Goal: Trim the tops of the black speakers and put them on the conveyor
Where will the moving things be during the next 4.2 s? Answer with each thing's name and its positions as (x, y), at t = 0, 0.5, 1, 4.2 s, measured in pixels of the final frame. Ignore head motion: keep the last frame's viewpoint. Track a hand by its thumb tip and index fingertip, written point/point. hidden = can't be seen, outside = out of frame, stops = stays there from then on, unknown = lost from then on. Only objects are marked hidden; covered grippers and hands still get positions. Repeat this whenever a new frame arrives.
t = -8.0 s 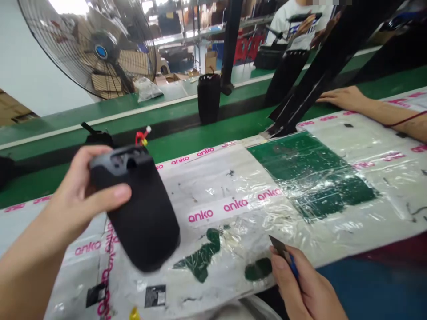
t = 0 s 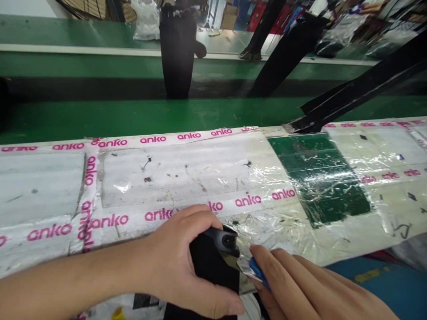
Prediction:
black speaker: (207, 277) (207, 278) (206, 279) (53, 81)
black speaker: (177, 52) (177, 52) (177, 52) (201, 238)
blue utility knife: hidden hidden (250, 261) (279, 251)
left hand: (247, 318)/(216, 243) (243, 317)/(218, 244) (242, 300)/(217, 254) (214, 245)/(189, 168)

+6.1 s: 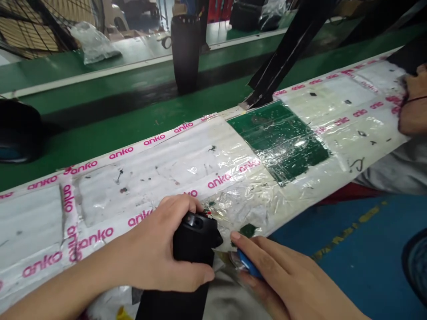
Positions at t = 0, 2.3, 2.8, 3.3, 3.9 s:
black speaker: (183, 269) (192, 267) (201, 267) (190, 274) (196, 265)
blue utility knife: (244, 261) (251, 248) (244, 253) (238, 258) (237, 245)
left hand: (206, 273)/(197, 223) (202, 268)/(202, 225) (222, 290)/(194, 234) (214, 294)/(197, 233) (218, 289)/(210, 234)
right hand: (245, 270)/(228, 233) (261, 254)/(247, 253) unknown

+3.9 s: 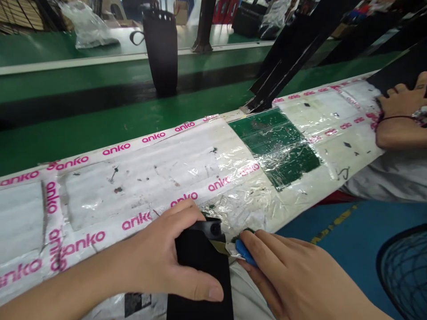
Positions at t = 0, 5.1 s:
black speaker: (200, 274) (37, 116)
black speaker: (161, 53) (210, 275)
blue utility knife: (242, 251) (265, 267)
left hand: (227, 301)/(214, 240) (238, 273)/(192, 239)
right hand: (250, 255)/(239, 250) (252, 272)/(239, 244)

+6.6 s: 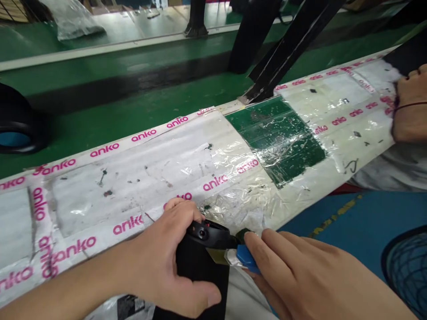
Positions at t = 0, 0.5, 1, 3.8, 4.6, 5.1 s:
black speaker: (199, 274) (199, 283) (188, 294) (185, 271) (180, 292) (207, 276)
blue utility knife: (243, 257) (240, 248) (282, 284) (229, 260) (261, 262) (261, 250)
left hand: (210, 294)/(201, 234) (213, 279)/(197, 240) (203, 273)/(177, 253) (191, 310)/(181, 247) (197, 291)/(179, 246) (197, 306)/(192, 216)
right hand: (272, 262)/(243, 248) (264, 256)/(252, 264) (235, 315)/(238, 275) (252, 267)/(227, 255) (259, 270)/(245, 246) (230, 264)/(236, 229)

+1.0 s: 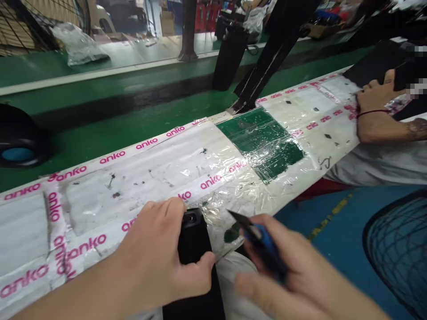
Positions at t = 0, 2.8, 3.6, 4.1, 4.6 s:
black speaker: (192, 267) (189, 250) (186, 265) (207, 252) (217, 249)
blue utility knife: (264, 246) (226, 245) (251, 238) (251, 231) (266, 234)
left hand: (204, 251)/(182, 235) (196, 279)/(185, 232) (200, 263)/(184, 231) (200, 276)/(193, 207) (215, 260)/(195, 209)
right hand: (230, 271)/(232, 247) (246, 249)/(224, 241) (249, 243)/(238, 227) (226, 241)/(232, 219) (250, 232)/(249, 216)

